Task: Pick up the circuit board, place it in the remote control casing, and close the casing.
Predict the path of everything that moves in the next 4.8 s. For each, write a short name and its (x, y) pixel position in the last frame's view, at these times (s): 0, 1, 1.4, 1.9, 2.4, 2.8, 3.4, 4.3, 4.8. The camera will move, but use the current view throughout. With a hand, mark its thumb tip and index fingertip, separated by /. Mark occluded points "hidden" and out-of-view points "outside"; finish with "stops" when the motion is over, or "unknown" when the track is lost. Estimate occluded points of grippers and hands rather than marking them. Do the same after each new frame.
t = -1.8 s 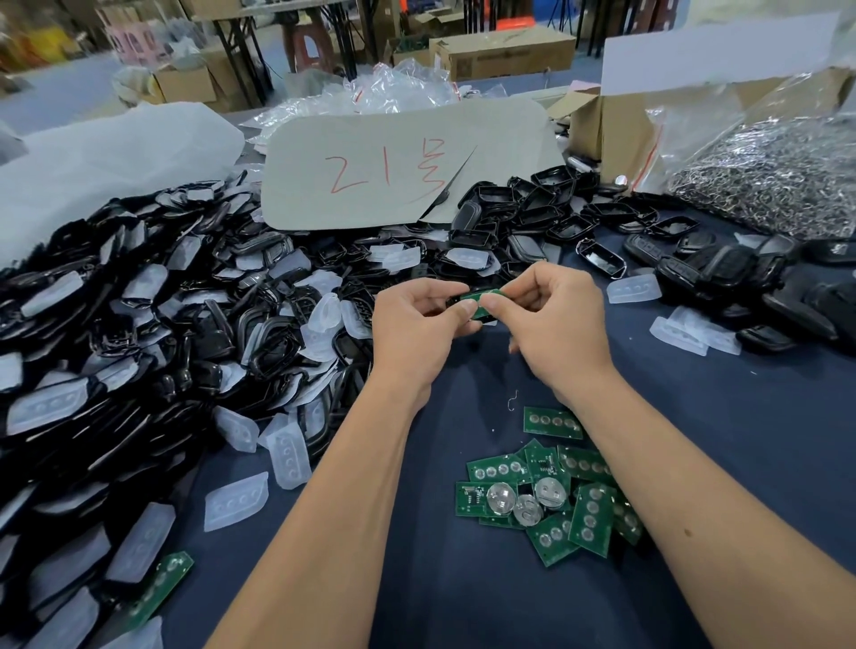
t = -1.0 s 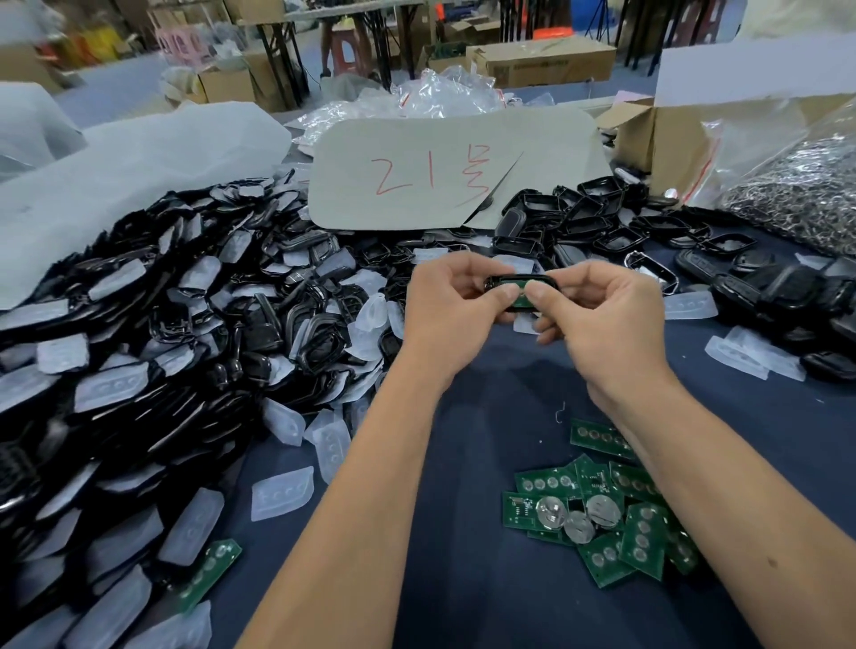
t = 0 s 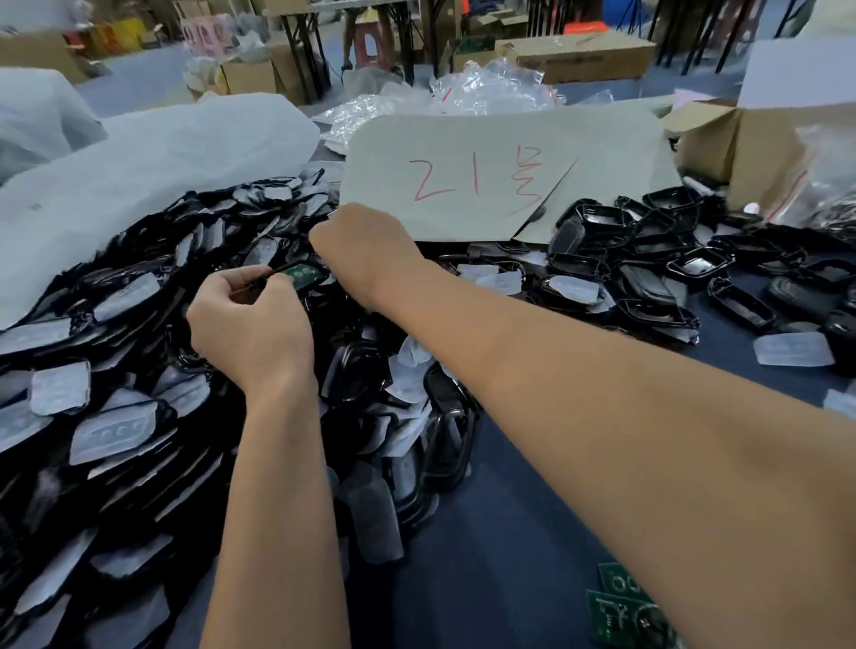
black remote casing base: (286, 277) (648, 460) (656, 458) stops
green circuit board: (300, 276) (648, 470) (655, 460) stops
black remote cover with button pad: hidden (633, 295) (629, 339) (630, 316) (648, 314) (631, 321) (653, 333) (648, 340) (653, 335)
left hand: (276, 275)/(270, 264) (640, 442)/(623, 409) (609, 321)/(610, 327) (596, 280)/(605, 314) (626, 311)/(632, 305) (606, 324)/(612, 323) (630, 331)/(623, 325) (623, 336)/(628, 334) (637, 340)/(639, 336)
right hand: (361, 241)/(337, 252) (634, 299)/(639, 276) (633, 344)/(645, 317) (644, 326)/(640, 324) (663, 317)/(648, 327) (663, 341)/(648, 291) (657, 327)/(662, 312) (663, 334)/(654, 323) (659, 326)/(658, 319)

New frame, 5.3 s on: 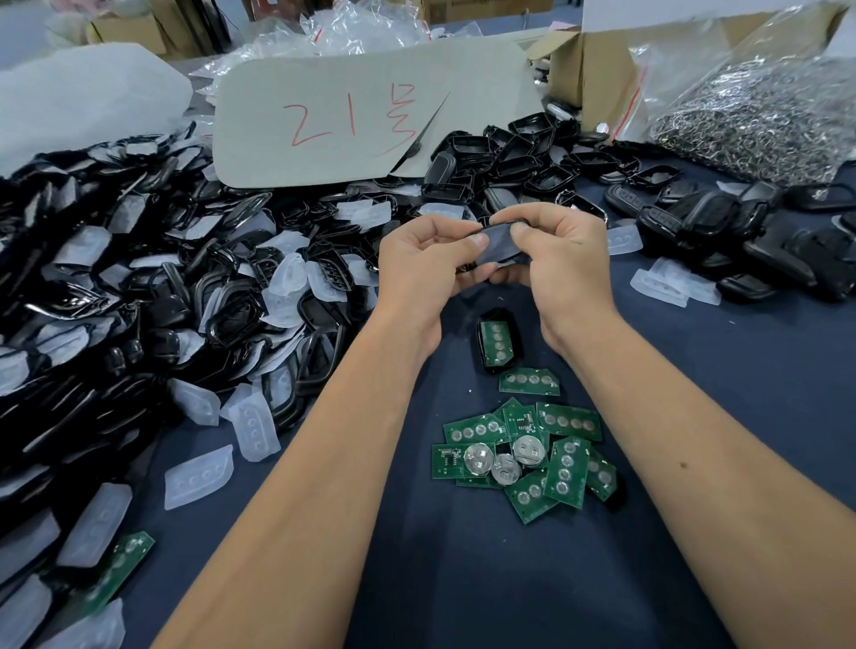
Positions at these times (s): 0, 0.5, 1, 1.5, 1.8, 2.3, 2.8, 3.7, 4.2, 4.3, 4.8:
black remote casing base: (496, 340) (496, 340) (496, 340) (496, 340) (496, 340) (496, 340) (494, 346) (449, 243) (457, 239) (470, 239) (491, 240)
green circuit board: (496, 343) (496, 343) (496, 343) (496, 343) (496, 343) (496, 343) (494, 350) (450, 246) (459, 240) (470, 235) hidden
black remote cover with button pad: (496, 244) (474, 249) (471, 217) (483, 232) (496, 224) (506, 205) (540, 209) (495, 236) (486, 246) (487, 245) (499, 234)
left hand: (481, 247)/(476, 244) (457, 250)/(458, 246) (441, 202)/(457, 224) (468, 238)/(475, 229) (476, 234)/(486, 238) (488, 235)/(485, 240) (501, 348)/(487, 315) (452, 250)/(436, 228) (460, 244)/(450, 248) (470, 245)/(462, 248) (490, 247)/(499, 240)
right hand: (516, 233)/(490, 230) (492, 240)/(490, 223) (485, 236)/(485, 238) (498, 235)/(492, 212) (509, 230)/(511, 202) (500, 219)/(509, 209) (558, 195)/(542, 192) (515, 220)/(490, 214) (494, 233)/(486, 223) stops

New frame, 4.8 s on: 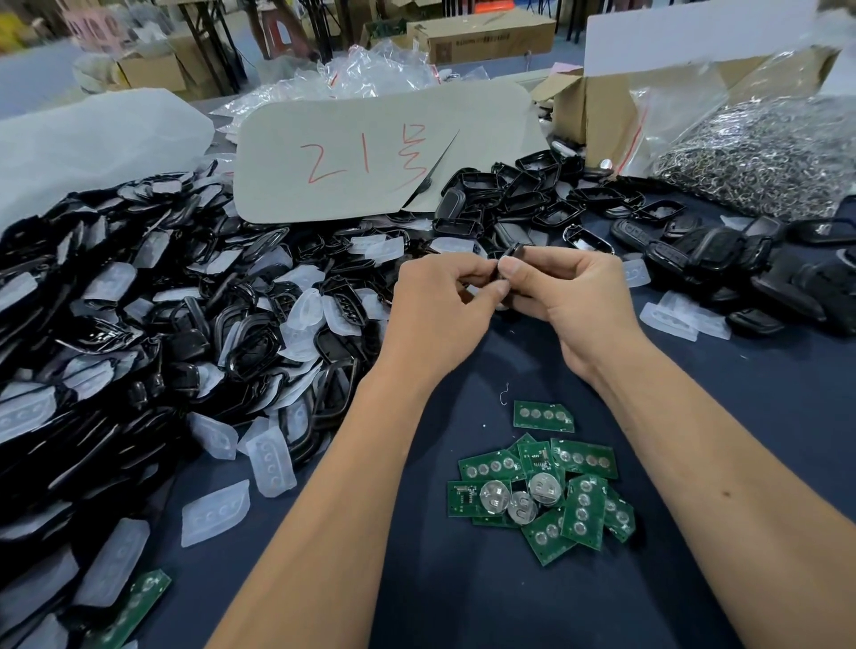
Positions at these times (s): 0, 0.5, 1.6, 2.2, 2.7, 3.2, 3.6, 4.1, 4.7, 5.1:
black remote casing base: (503, 277) (492, 280) (494, 287) (498, 284) (478, 270) (480, 273) (484, 268) (487, 267) (501, 265) (576, 259)
black remote cover with button pad: (510, 270) (496, 276) (495, 283) (499, 280) (477, 265) (479, 267) (484, 262) (488, 264) (502, 262) (577, 256)
left hand: (501, 283)/(510, 276) (487, 299)/(504, 265) (464, 308)/(462, 295) (486, 304)/(484, 262) (496, 297)/(480, 266) (498, 295)/(485, 264) (499, 289)/(488, 265) (463, 263)/(461, 251) (482, 278)/(468, 273) (550, 262)/(541, 270)
right hand: (500, 266)/(503, 263) (499, 257)/(502, 252) (492, 295)/(490, 276) (486, 299)/(484, 267) (503, 259)/(494, 272) (505, 258)/(513, 288) (513, 255)/(522, 285) (485, 288)/(492, 258) (502, 284)/(499, 238) (593, 236)/(581, 233)

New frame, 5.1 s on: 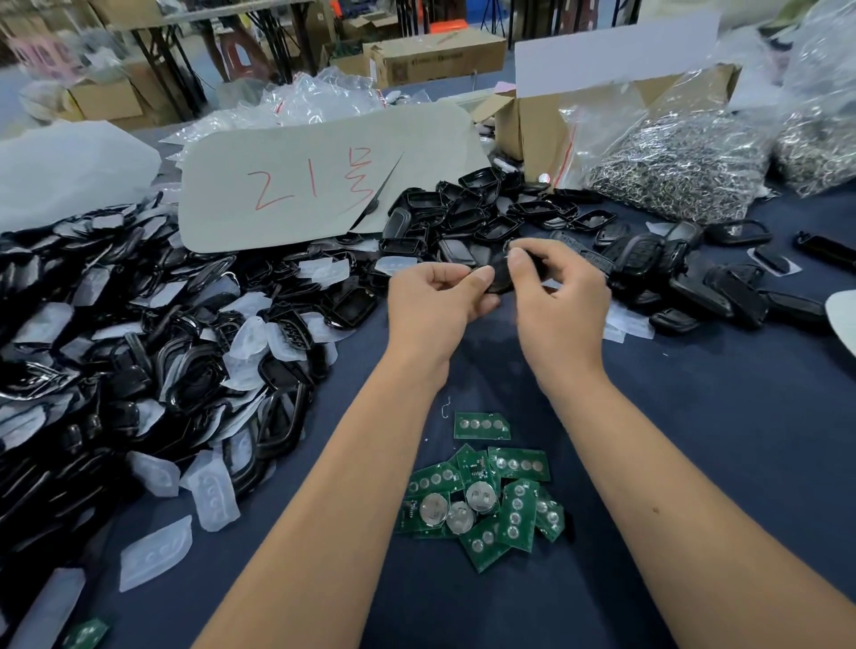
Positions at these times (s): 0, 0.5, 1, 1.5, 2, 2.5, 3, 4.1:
green circuit board: (481, 426) (481, 426) (481, 426) (481, 426) (433, 336) (439, 277) (439, 288) (424, 303)
black remote casing base: hidden hidden hidden (432, 305) (387, 299) (373, 296) (404, 294) (416, 306)
left hand: (485, 277)/(478, 284) (623, 207)/(635, 229) (488, 255)/(502, 268) (420, 298)/(430, 301) (380, 316)/(408, 261) (376, 285)/(382, 274) (397, 305)/(385, 279) (397, 302)/(414, 299)
right hand: (520, 252)/(509, 249) (653, 276)/(733, 232) (534, 275)/(526, 260) (443, 316)/(431, 283) (442, 355)/(448, 342) (451, 274)/(451, 270) (451, 276)/(465, 289) (438, 283)/(452, 298)

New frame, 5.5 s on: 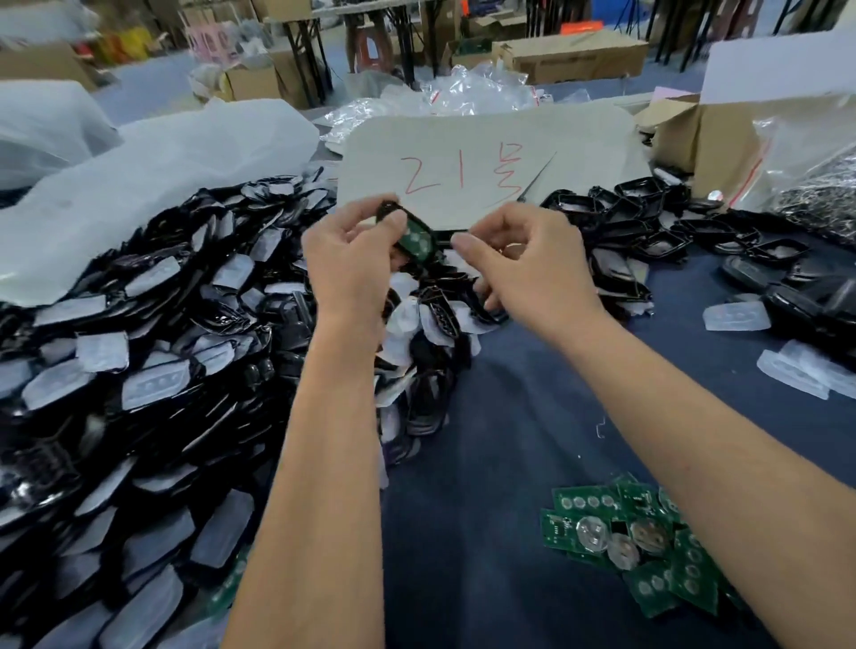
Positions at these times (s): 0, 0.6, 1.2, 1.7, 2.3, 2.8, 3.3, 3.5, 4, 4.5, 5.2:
green circuit board: (415, 241) (279, 267) (614, 387) (610, 377) (610, 377) (610, 377) (610, 377) (610, 377) (570, 317) (569, 303) hidden
black remote casing base: (408, 234) (272, 266) (612, 374) (610, 376) (610, 376) (610, 376) (610, 376) (610, 376) (567, 311) (569, 302) (606, 305)
black remote cover with button pad: hidden hidden (643, 284) (630, 318) (623, 291) (633, 291) (632, 281) (660, 281) (629, 296) (619, 304) (612, 300)
left hand: (397, 225)/(397, 205) (245, 256)/(249, 246) (618, 352)/(623, 346) (599, 315)/(597, 314) (610, 313)/(611, 298) (609, 304)/(614, 306) (612, 307)/(597, 318) (637, 346)/(595, 322) (568, 295)/(544, 294) (567, 309)/(551, 285) (595, 302)/(606, 296)
right hand: (458, 238)/(471, 245) (337, 248)/(305, 258) (653, 264)/(631, 256) (625, 297)/(636, 276) (642, 296)/(641, 282) (649, 294)/(648, 275) (617, 288)/(626, 274) (668, 277)/(663, 266) (652, 289)/(620, 277) (637, 299)/(610, 286) (622, 295)/(614, 287)

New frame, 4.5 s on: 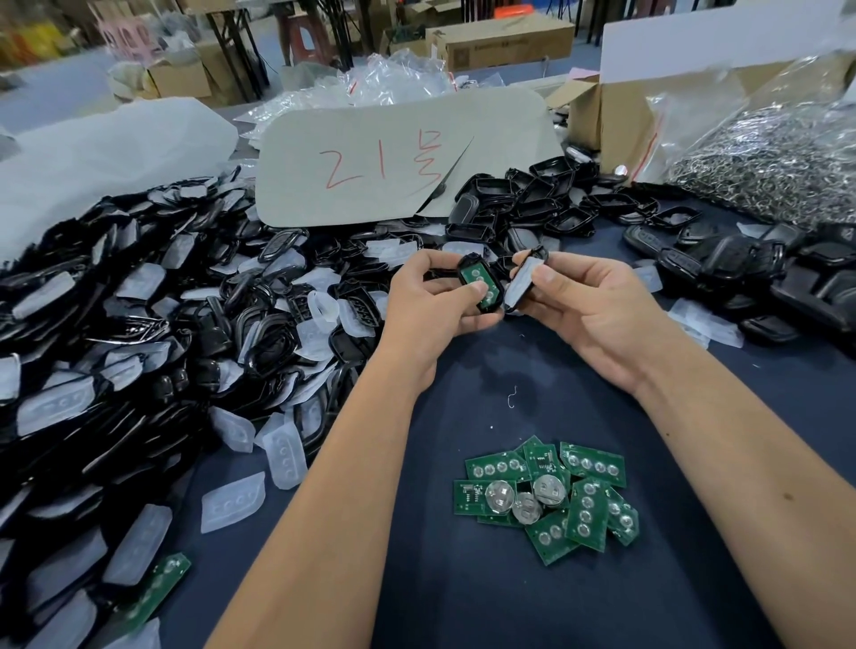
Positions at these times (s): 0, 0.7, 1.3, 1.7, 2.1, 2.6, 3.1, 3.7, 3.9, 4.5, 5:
black remote casing base: (480, 282) (506, 282) (515, 278) (515, 290) (517, 290) (514, 296) (499, 268) (499, 285) (498, 283) (514, 282) (515, 281)
black remote cover with button pad: (523, 280) (514, 277) (521, 270) (516, 284) (517, 285) (514, 292) (497, 264) (497, 280) (496, 278) (513, 278) (515, 277)
left hand: (481, 289)/(465, 268) (502, 280)/(509, 274) (512, 301)/(506, 289) (499, 310)/(501, 284) (492, 306)/(490, 287) (491, 312)/(489, 294) (509, 298)/(482, 260) (515, 307)/(501, 278) (516, 304)/(497, 273) (498, 282)/(501, 259) (491, 286)/(494, 257)
right hand: (537, 274)/(515, 264) (520, 272)/(516, 264) (513, 266)/(525, 279) (508, 298)/(509, 272) (511, 295)/(518, 272) (508, 310)/(515, 287) (522, 271)/(526, 260) (526, 265)/(529, 302) (524, 266)/(533, 305) (534, 265)/(514, 287) (538, 266)/(533, 289)

